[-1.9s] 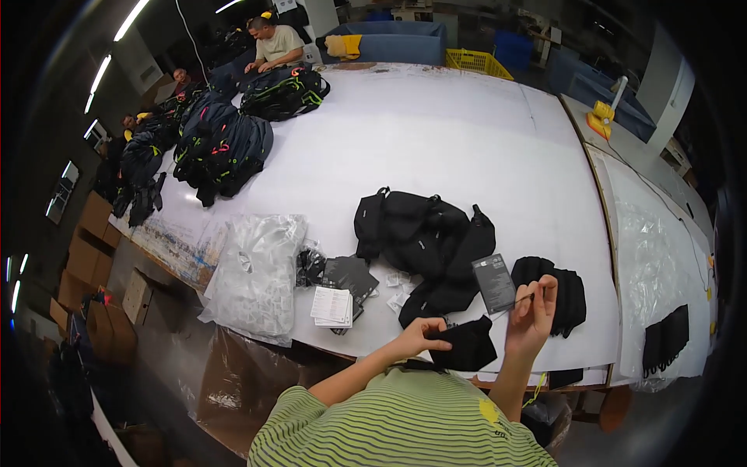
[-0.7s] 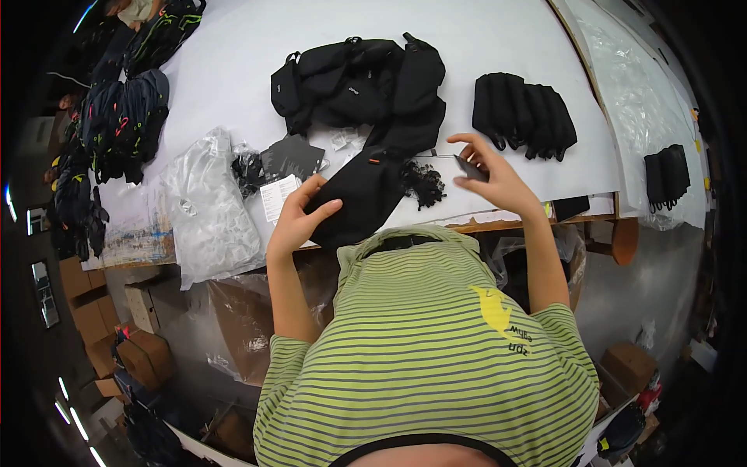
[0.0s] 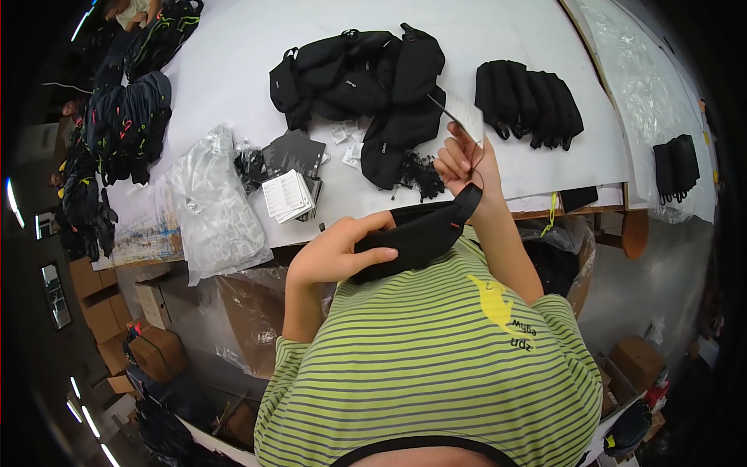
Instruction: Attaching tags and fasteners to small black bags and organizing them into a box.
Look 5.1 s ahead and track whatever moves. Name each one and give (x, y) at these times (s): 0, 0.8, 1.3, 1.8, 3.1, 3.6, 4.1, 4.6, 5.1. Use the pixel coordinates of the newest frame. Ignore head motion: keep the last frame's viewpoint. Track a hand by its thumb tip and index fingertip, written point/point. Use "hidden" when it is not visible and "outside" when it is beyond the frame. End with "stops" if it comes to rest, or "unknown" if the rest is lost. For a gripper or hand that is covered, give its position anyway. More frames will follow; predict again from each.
black zip pouch: (411, 237) (423, 215) (416, 210) (407, 182) (384, 143) (365, 147) (389, 163) (349, 142) (344, 147)
small white sachet: hidden hidden (345, 138) (376, 135) hidden hidden hidden hidden hidden
left hand: (396, 256)/(390, 240) (402, 210)/(400, 198) (358, 141)/(346, 140) (366, 138)/(362, 135) (366, 141)/(377, 131) (361, 146)/(357, 129) (391, 163)/(388, 145) (341, 127)/(349, 113) (331, 131)/(343, 116)
right hand: (471, 118)/(451, 128) (414, 189)/(423, 185) (434, 219)/(442, 207) (430, 196)/(431, 183) (428, 150)/(432, 145) (407, 156)/(424, 164) (434, 114)/(438, 104) (412, 197)/(396, 189) (402, 215)/(397, 208)

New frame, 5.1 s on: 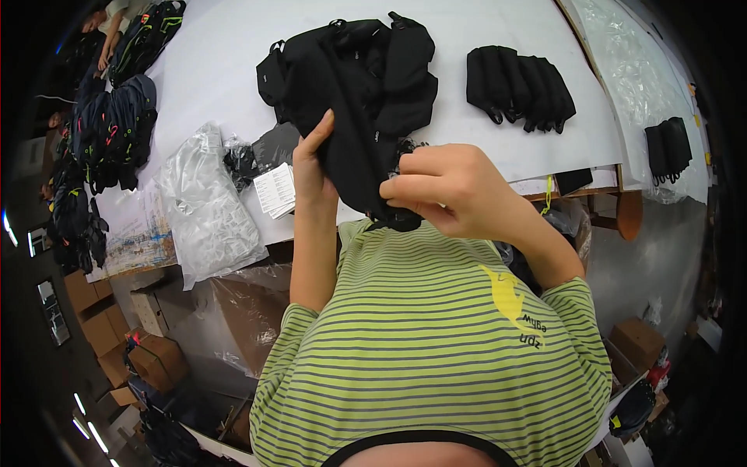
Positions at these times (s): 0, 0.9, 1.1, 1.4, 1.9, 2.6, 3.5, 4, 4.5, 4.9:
black zip pouch: (341, 134) (320, 132) (310, 134) (299, 136) (303, 134) (356, 132) (392, 219) (388, 221) (409, 224) (449, 175)
left hand: (325, 120)/(337, 104) (292, 129)/(304, 112) (288, 133)/(295, 115) (269, 137)/(286, 121) (283, 136)/(278, 115) (317, 122)/(333, 111) (351, 211)/(342, 194) (345, 228)/(339, 216) (362, 220)/(368, 211) (324, 185)/(327, 169)
right hand: (405, 201)/(401, 194) (408, 197)/(408, 188) (412, 192)/(414, 187) (412, 194)/(414, 188) (414, 167)/(409, 156) (397, 181)/(374, 158) (438, 252)/(431, 225) (436, 203)/(439, 187) (453, 210)/(445, 201) (496, 172)/(489, 162)

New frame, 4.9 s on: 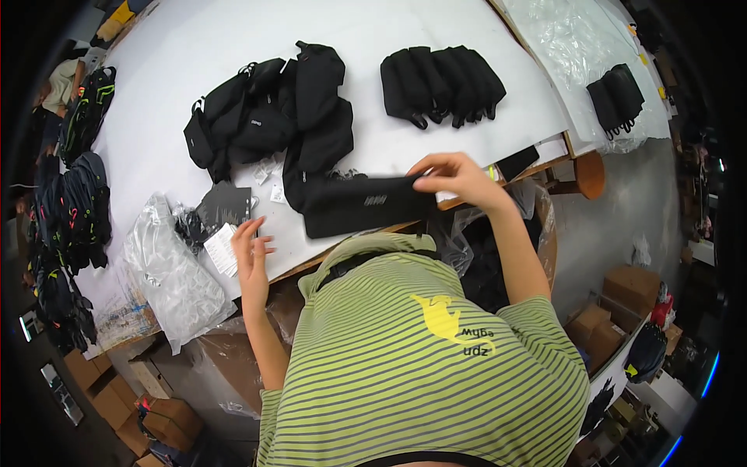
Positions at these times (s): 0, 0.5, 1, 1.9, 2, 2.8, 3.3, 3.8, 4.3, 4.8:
black zip pouch: (371, 204) (443, 70) (439, 72) (436, 83) stops
white printed tag: (223, 250) (223, 250) (228, 250) (231, 249) (229, 246) (228, 244) (248, 228) (295, 206) (307, 214) (299, 216)
thin black string fastener: hidden hidden hidden hidden hidden (415, 170) (424, 166) (354, 197) (337, 209) (332, 212)
left hand: (259, 240)/(260, 222) (230, 255)/(219, 249) (223, 259)/(204, 258) (232, 258)/(211, 256) (233, 253)/(212, 255) (227, 251)/(205, 257) (248, 234)/(241, 223) (318, 211)/(299, 193) (333, 212)/(327, 196) (328, 213)/(320, 197)
right hand: (421, 187)/(414, 177) (451, 87)/(461, 67) (433, 96)/(450, 85) (396, 126)/(388, 121) (402, 132)/(394, 125) (440, 162)/(442, 159) (388, 182)/(391, 177) (358, 191)/(355, 198) (340, 217)/(342, 231) (334, 222)/(338, 225)

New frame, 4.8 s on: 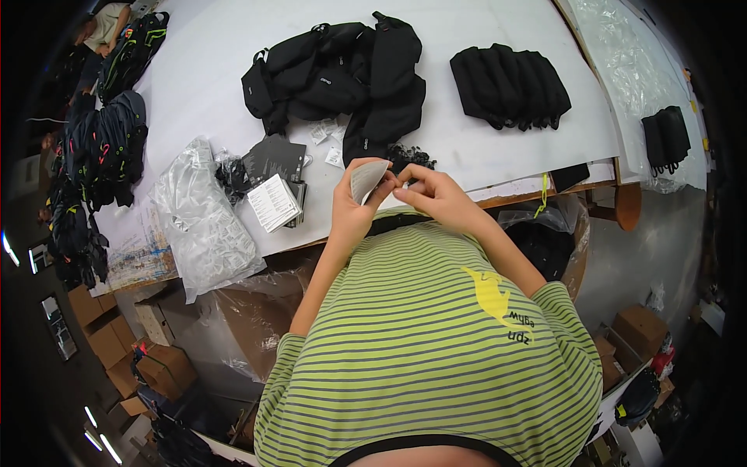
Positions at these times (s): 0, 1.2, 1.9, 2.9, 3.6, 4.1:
black card tag: hidden (374, 184) (381, 203) (433, 155) (453, 177) (384, 221)
thin black string fastener: (397, 184) (393, 167) (388, 175) (444, 147) hidden hidden
black zip pouch: (397, 114) (397, 114) (397, 114) (388, 120) (364, 170) (360, 190)
black zip pouch: (364, 142) (364, 142) (364, 142) (359, 166) (330, 157) (330, 157)
left hand: (394, 184)/(388, 167) (385, 173)/(378, 176) (376, 174)/(381, 179) (368, 139)/(358, 130) (418, 180)/(418, 168) (368, 225)/(372, 210)
right hand: (398, 194)/(399, 199) (399, 173)/(404, 167) (396, 178)/(400, 174) (443, 154)/(441, 158) (456, 182)/(458, 183) (389, 214)/(388, 209)

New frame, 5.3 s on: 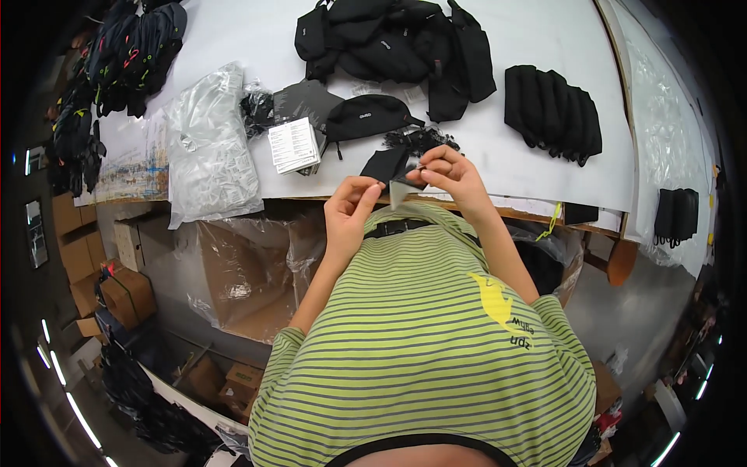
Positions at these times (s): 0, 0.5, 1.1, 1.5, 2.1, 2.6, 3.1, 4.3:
white printed tag: (399, 196) (399, 209) (397, 208) (402, 210) (420, 213) (449, 202) (434, 182) (450, 190)
black card tag: (411, 176) hidden hidden hidden (441, 201) hidden hidden hidden
thin black string fastener: (399, 179) (398, 189) (399, 187) (403, 189) (414, 162) (477, 153) (474, 143) hidden
black zip pouch: (384, 169) (386, 169) (387, 167) (390, 164) (399, 211) (397, 194) (385, 181) (394, 174)
left hand: (371, 188)/(373, 187) (391, 192)/(390, 196) (393, 192)/(391, 195) (396, 193)/(391, 192) (405, 189)/(419, 179) (377, 203)/(375, 181) (373, 194)/(371, 182) (372, 184)/(361, 178)
right hand: (425, 172)/(425, 166) (406, 184)/(403, 186) (405, 186)/(404, 186) (406, 194)/(411, 193) (427, 150)/(421, 157) (510, 122)/(493, 141) (504, 119)/(499, 137) (458, 154)/(438, 144)

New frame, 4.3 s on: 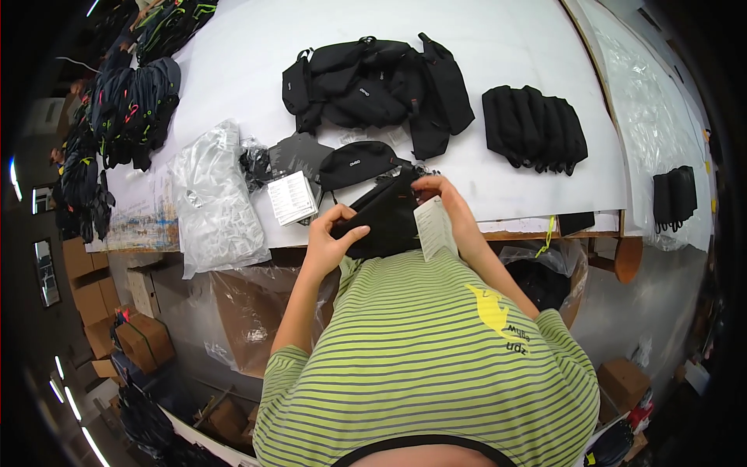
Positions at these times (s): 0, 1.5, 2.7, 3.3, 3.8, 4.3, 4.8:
white printed tag: (434, 228) (443, 139) hidden hidden hidden hidden hidden
black zip pouch: (381, 219) (400, 237) (416, 217) (410, 176) (406, 185) (364, 157) (372, 155)
small white sachet: hidden hidden (342, 137) (369, 127) (387, 158) hidden hidden
left hand: (365, 229)/(354, 224) (385, 259)/(381, 248) (359, 138)/(356, 134) (361, 125)/(352, 120) (394, 184)/(388, 176) (348, 163)/(347, 139) (363, 148)/(358, 126)
right hand: (436, 193)/(419, 185) (463, 132)/(457, 158) (434, 232)/(445, 219) (435, 204)/(448, 195) (419, 203)/(430, 193) (404, 186)/(415, 173) (471, 153)/(434, 182)

